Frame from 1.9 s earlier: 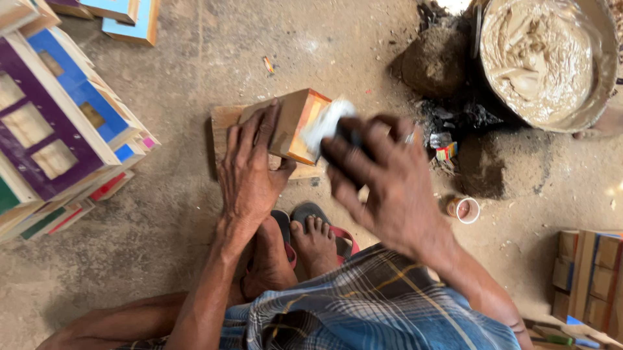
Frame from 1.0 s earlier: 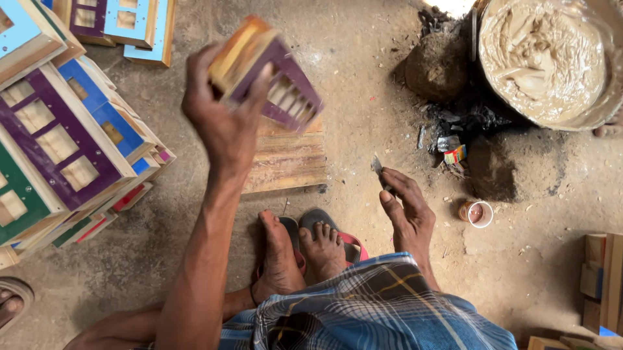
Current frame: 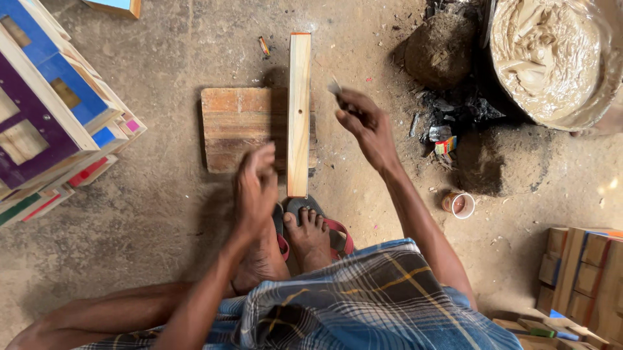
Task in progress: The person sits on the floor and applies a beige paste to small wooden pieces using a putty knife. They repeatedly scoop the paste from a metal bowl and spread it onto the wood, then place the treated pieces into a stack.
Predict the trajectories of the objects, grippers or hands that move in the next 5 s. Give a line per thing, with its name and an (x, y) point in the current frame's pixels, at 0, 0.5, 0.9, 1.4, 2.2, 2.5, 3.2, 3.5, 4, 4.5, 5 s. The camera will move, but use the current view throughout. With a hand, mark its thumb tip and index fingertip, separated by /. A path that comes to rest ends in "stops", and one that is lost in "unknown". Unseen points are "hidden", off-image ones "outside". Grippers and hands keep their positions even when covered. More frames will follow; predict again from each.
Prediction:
putty knife with black grip: (339, 94) (329, 41) (312, 81) (312, 171) (345, 187) (381, 183) (382, 127) (428, 107) (401, 153) (435, 166) (415, 142)
wooden box with purple faceplate: (299, 115) (298, 114) (296, 113) (297, 115) (295, 114) (307, 109) (327, 111) (330, 112) (332, 109) (347, 97) (98, 252)
left hand: (271, 174)/(269, 146) (288, 144)/(284, 116) (287, 142)/(285, 121) (287, 145)/(285, 126) (307, 102)/(278, 79) (314, 99)/(297, 73) (333, 143)/(326, 90) (337, 143)/(326, 90) (340, 142)/(330, 87) (336, 132)/(313, 89) (48, 251)/(61, 205)
right hand: (342, 115)/(342, 100) (335, 62)/(323, 52) (313, 96)/(310, 90) (320, 191)/(312, 170) (341, 215)/(340, 195) (378, 203)/(383, 182) (379, 177)/(382, 146) (406, 147)/(414, 109) (384, 194)/(384, 158) (434, 215)/(436, 186) (418, 176)/(427, 153)

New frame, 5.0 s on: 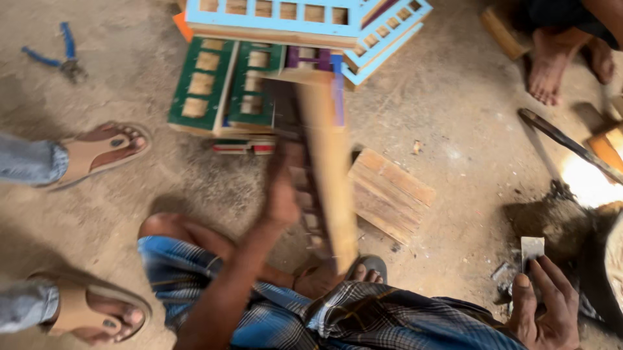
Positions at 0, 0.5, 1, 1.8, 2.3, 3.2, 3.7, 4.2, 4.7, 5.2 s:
putty knife with black grip: (532, 254) (525, 248) (517, 255) (554, 292) (589, 288) outside (491, 207) (463, 156) (461, 147) (439, 215)
wooden box with purple faceplate: (316, 165) (192, 148) (191, 134) (238, 158) stops
wooden box with light blue faceplate: (273, 17) (273, 17) (273, 17) (288, 10) (354, 71) (372, 181) (396, 201) (403, 203) (404, 202) (411, 198)
left hand: (285, 148)/(300, 133) (150, 135)/(173, 126) (162, 110)/(170, 110) (311, 54)/(324, 36) (374, 123)/(368, 111) (394, 169)/(391, 174) (415, 205)/(410, 187) (414, 208)/(416, 188) stops
right hand: (524, 281)/(536, 271) (512, 258)/(524, 249) (511, 275)/(523, 268) (544, 315)/(557, 303) outside outside (516, 216)/(500, 209) (457, 170)/(456, 159) (455, 156)/(454, 154) (430, 238)/(432, 221)

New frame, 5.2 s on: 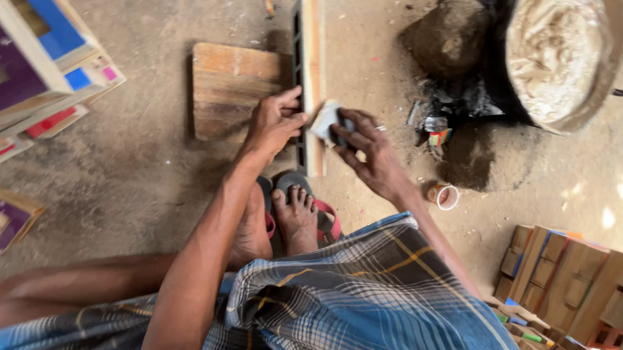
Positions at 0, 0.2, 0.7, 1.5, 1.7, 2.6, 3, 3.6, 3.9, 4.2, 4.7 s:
putty knife with black grip: (332, 124) (342, 139) (333, 164) (403, 98) (374, 71) (325, 51) (319, 126) (321, 120) (324, 185) (356, 168) (369, 130)
wooden box with light blue faceplate: (311, 87) (310, 92) (312, 96) (326, 72) (318, 89) (307, 83) (310, 83) (306, 94) (305, 100) (303, 95) (297, 71)
left hand: (305, 118)/(298, 89) (304, 119)/(298, 90) (304, 119)/(297, 91) (329, 97)/(309, 51) (328, 108)/(300, 86) (296, 108)/(294, 93) (298, 109)/(299, 94) (296, 111)/(296, 96) (295, 109)/(294, 94) (308, 122)/(286, 91) (309, 116)/(274, 69)
right hand: (333, 157)/(327, 137) (344, 163)/(335, 143) (337, 195)/(329, 178) (403, 119)/(406, 100) (371, 93)/(375, 73) (314, 67)/(320, 61) (326, 160)/(321, 137) (324, 153)/(312, 133) (323, 211)/(316, 189) (353, 191)/(355, 172) (387, 141)/(369, 128)

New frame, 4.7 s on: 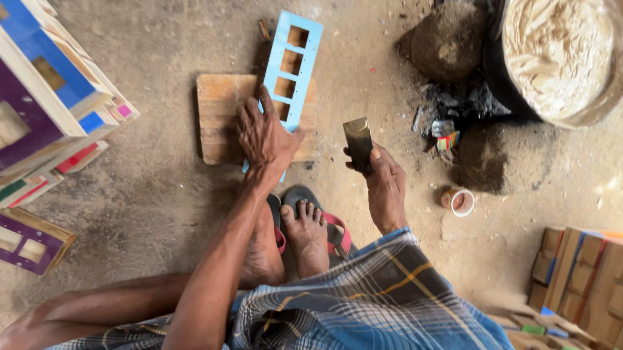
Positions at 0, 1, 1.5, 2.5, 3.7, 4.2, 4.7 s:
putty knife with black grip: (359, 144) (324, 27) (311, 121) (334, 194) (320, 26) (308, 107) (316, 175)
wooden box with light blue faceplate: (285, 89) (300, 108) stops
left hand: (301, 132)/(262, 91) (291, 129)/(285, 115) (288, 129)/(286, 118) (278, 117)/(285, 104) (282, 116)/(279, 97) (283, 115)/(282, 95) (287, 113)/(288, 96)
right hand: (377, 154)/(361, 141) (326, 44)/(327, 33) (315, 152)/(313, 130) (330, 220)/(324, 200) (318, 50)/(312, 37) (304, 131)/(298, 115) (324, 195)/(312, 179)

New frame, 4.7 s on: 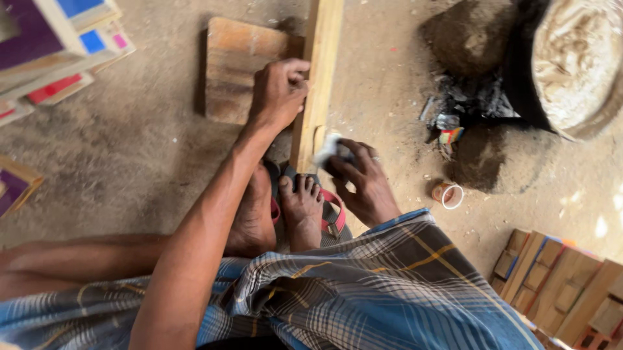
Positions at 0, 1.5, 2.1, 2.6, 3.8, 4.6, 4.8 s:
putty knife with black grip: (333, 153) (445, 131) (409, 80) (425, 121) (491, 136) (560, 152) (604, 132)
wooden box with light blue faceplate: (316, 78) (351, 95) (347, 80) (319, 58) (357, 9) (284, 66) (270, 73)
left hand: (307, 82)/(310, 63) (350, 88)/(348, 74) (352, 74)/(359, 62) (299, 99)/(300, 37) (351, 75)/(333, 6) (252, 63)/(269, 21) (246, 123)/(291, 109)
right hand: (338, 174)/(329, 155) (434, 184)/(451, 152) (409, 153)/(407, 112) (408, 168)/(423, 136) (481, 171)/(492, 139) (554, 170)/(546, 161) (605, 139)/(590, 133)

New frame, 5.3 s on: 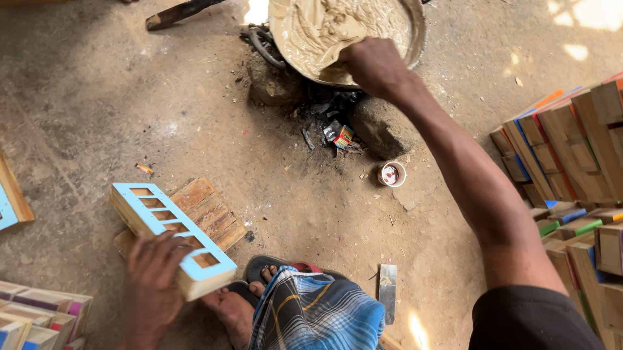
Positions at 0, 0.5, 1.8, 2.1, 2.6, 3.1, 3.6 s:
putty knife with black grip: (337, 68) (354, 73) (220, 226) (225, 205) (176, 220) (186, 274) (275, 221)
wooden box with light blue faceplate: (173, 238) (139, 250) (188, 221) (172, 230) (175, 243) (167, 235) (99, 249)
left hand: (170, 271)/(191, 245) (140, 264)/(137, 226) (157, 225)/(165, 196) (176, 266)/(143, 234) (205, 268)/(170, 266) (200, 263)/(163, 260) (125, 271)/(80, 262)
right hand: (350, 54)/(352, 68) (353, 87)/(358, 73) (247, 252)/(215, 239) (249, 236)/(229, 215) (208, 258)/(184, 239) (205, 303)/(183, 278) (279, 241)/(276, 221)

